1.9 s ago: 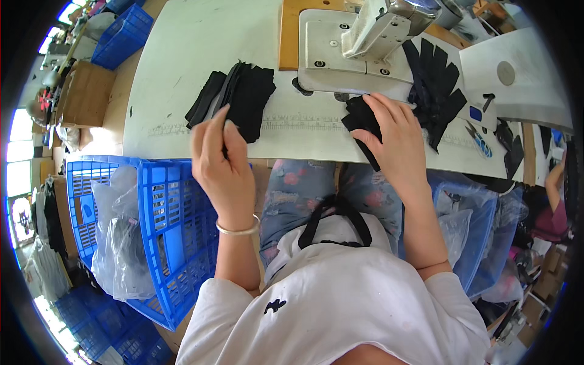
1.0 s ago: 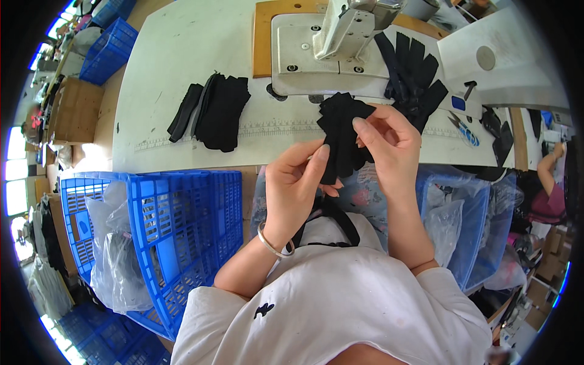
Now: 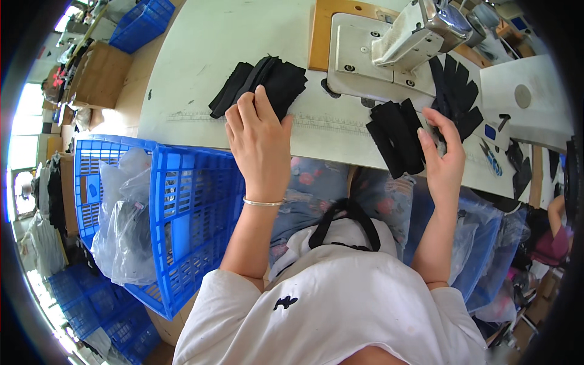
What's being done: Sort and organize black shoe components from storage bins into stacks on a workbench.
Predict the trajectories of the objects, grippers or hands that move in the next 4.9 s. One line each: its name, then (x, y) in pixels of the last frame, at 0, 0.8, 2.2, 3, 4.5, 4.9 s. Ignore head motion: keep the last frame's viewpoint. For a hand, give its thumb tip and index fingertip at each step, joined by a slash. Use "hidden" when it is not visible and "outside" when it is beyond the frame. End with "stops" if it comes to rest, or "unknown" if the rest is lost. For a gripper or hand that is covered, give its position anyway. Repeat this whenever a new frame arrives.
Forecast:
thick stack of black fabric strips: (281, 89) (320, 110) (328, 130) (339, 150) (308, 145) (315, 145)
left hand: (290, 118)/(262, 90) (309, 150)/(297, 108) (331, 150)/(333, 128) (366, 181)/(363, 145) (342, 168)/(341, 147) (346, 177)/(337, 157)
right hand: (422, 130)/(429, 111) (306, 106)/(301, 107) (337, 149)/(349, 116) (361, 129)/(347, 109) (363, 139)/(365, 124) (351, 153)/(353, 136)

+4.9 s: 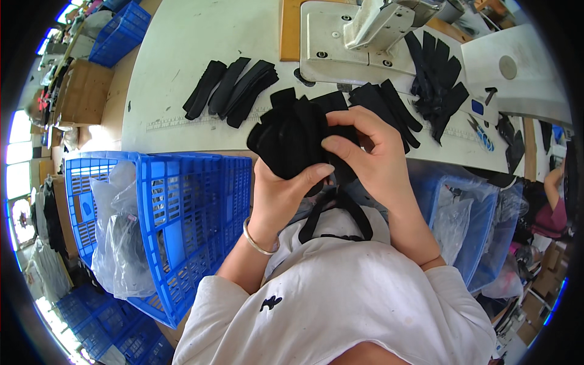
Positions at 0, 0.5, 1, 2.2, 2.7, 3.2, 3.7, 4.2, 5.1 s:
thick stack of black fabric strips: (290, 137) (288, 138) (280, 141) (286, 142) (282, 140) (269, 142) (270, 138) (266, 139) (264, 139)
stack of black fabric strips: (336, 123) (331, 126) (328, 131) (330, 132) (327, 131) (327, 122) (329, 126) (316, 131) (316, 131)
left hand: (327, 166)/(316, 146) (327, 168)/(313, 146) (319, 173)/(308, 151) (332, 184)/(314, 149) (302, 155)/(299, 133) (299, 149)/(301, 134) (300, 149)/(299, 131) (293, 150)/(295, 132) (282, 152)/(291, 128)
right hand: (329, 141)/(329, 123) (323, 145)/(330, 131) (314, 158)/(323, 139) (312, 160)/(322, 137) (320, 157)/(320, 132) (318, 148)/(321, 122) (331, 135)/(326, 113) (309, 166)/(309, 131) (307, 164)/(309, 139)

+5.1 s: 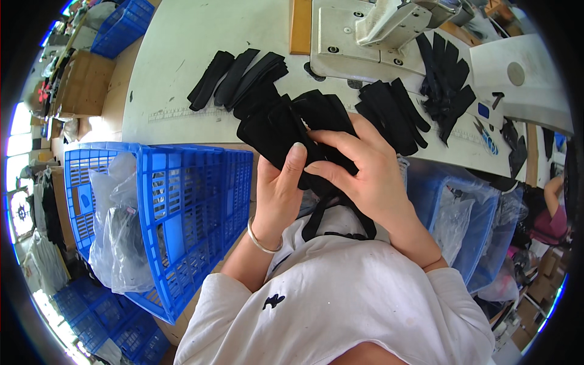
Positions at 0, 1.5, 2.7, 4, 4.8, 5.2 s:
thick stack of black fabric strips: (274, 132) (269, 135) (274, 138) (277, 140) (275, 144) (270, 143)
stack of black fabric strips: (328, 126) (317, 127) (322, 120) (323, 119) (331, 112) (319, 120)
left hand: (291, 146)/(302, 123) (279, 142)/(290, 117) (272, 135)/(291, 115) (285, 149)/(297, 120) (265, 140)/(292, 114) (269, 138)/(292, 113)
right hand: (318, 159)/(320, 134) (319, 158)/(314, 134) (327, 147)/(320, 131) (313, 155)/(318, 131) (323, 134)/(325, 121) (309, 156)/(304, 124)

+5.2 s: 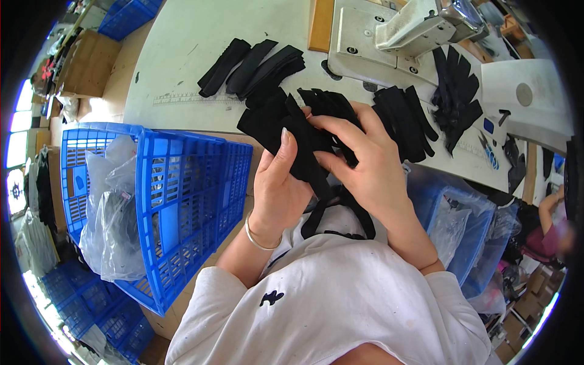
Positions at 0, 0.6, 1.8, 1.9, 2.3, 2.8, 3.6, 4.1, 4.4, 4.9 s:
thick stack of black fabric strips: (283, 137) (268, 133) (294, 125) (295, 126) (292, 129) (295, 129) (288, 127) (277, 128) (224, 143) (202, 167)
stack of black fabric strips: (334, 119) (335, 114) (331, 113) (332, 110) (327, 107) (331, 109) (331, 107) (326, 105) (257, 87) (157, 60)
left hand: (283, 132)/(307, 109) (275, 125)/(284, 107) (313, 159)/(291, 109) (311, 162)/(292, 111) (319, 162)/(288, 107) (323, 166)/(297, 111) (325, 165)/(299, 113) (300, 145)/(299, 119) (246, 150)/(236, 131) (216, 171)/(206, 157)
right hand: (320, 154)/(319, 121) (336, 143)/(324, 128) (313, 148)/(316, 130) (319, 145)/(319, 127) (320, 142)/(321, 128) (313, 149)/(323, 132) (324, 139)/(325, 126) (320, 136)/(322, 124) (261, 105)/(253, 82) (171, 79)/(162, 59)

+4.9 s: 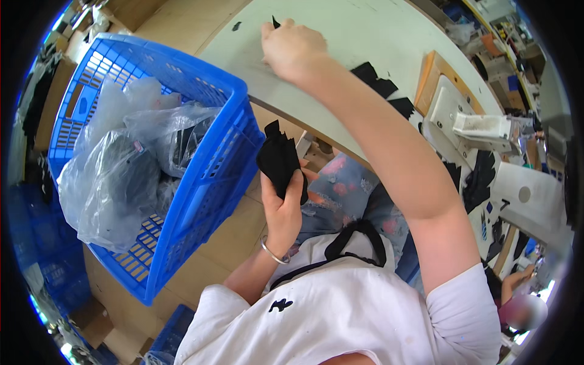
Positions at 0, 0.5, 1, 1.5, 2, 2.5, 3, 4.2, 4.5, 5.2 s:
thick stack of black fabric strips: (280, 161) (272, 155) (320, 156) (409, 194) (420, 209) (409, 208) (400, 197) (406, 191) stops
stack of black fabric strips: (276, 26) (271, 59) (272, 55) stops
left hand: (297, 172)/(288, 153) (288, 163)/(286, 150) (336, 170)/(341, 161) (370, 171)/(378, 167) (420, 217)/(416, 215) (414, 226)/(409, 218) (413, 221)/(410, 206) (412, 212)/(411, 200) (410, 213)/(411, 199) (406, 213)/(407, 196)
right hand: (277, 53)/(276, 28) (292, 51)/(257, 49) (378, 136)/(372, 97) (420, 192)/(415, 166) (435, 211)/(431, 164) (409, 199)/(410, 174) (433, 186)/(435, 150) (425, 198)/(436, 180) (419, 208)/(423, 195) (419, 202)/(423, 193)

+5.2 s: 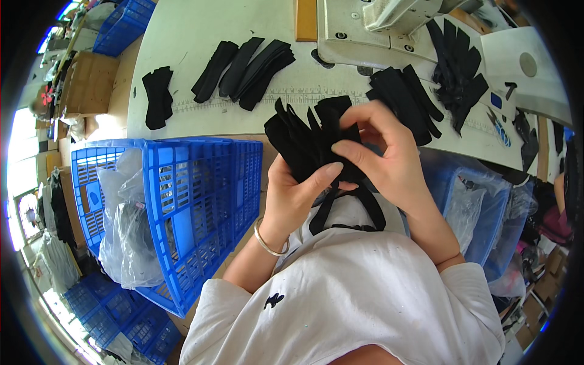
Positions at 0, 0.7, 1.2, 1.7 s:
left hand: (336, 165)/(334, 144) (335, 167)/(323, 127) (336, 169)/(331, 141) (334, 167)/(330, 137)

